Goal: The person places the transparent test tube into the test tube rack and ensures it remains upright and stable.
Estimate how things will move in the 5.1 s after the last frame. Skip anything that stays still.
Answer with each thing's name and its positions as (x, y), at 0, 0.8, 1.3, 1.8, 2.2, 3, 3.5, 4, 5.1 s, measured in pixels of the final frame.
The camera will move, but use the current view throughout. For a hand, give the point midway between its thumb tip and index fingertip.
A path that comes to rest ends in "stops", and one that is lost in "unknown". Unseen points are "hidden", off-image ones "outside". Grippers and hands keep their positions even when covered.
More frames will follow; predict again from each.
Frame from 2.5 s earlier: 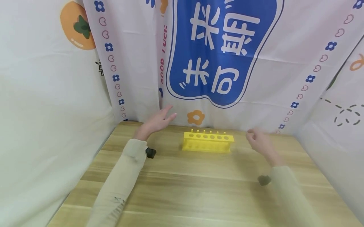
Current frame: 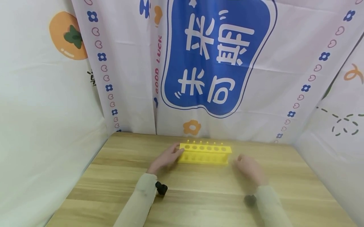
transparent test tube: hidden hidden hidden (243, 164) (244, 158) (244, 149) (238, 146) (236, 133) (233, 129)
right hand: (231, 163) (229, 164) (230, 161) (235, 155) (240, 148) (240, 141) (237, 133) (234, 127) (232, 125)

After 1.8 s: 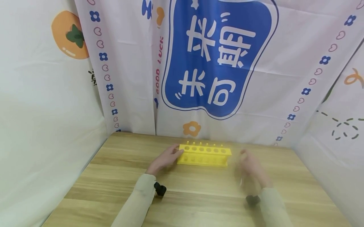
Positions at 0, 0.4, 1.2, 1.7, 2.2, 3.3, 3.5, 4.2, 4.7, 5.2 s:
transparent test tube: (242, 166) (243, 160) (243, 151) (238, 147) (236, 135) (233, 130) (232, 131) (230, 133) (227, 141) (225, 144)
right hand: (234, 156) (240, 150) (240, 142) (237, 135) (234, 129) (232, 127) (231, 128) (226, 132) (224, 136) (224, 139)

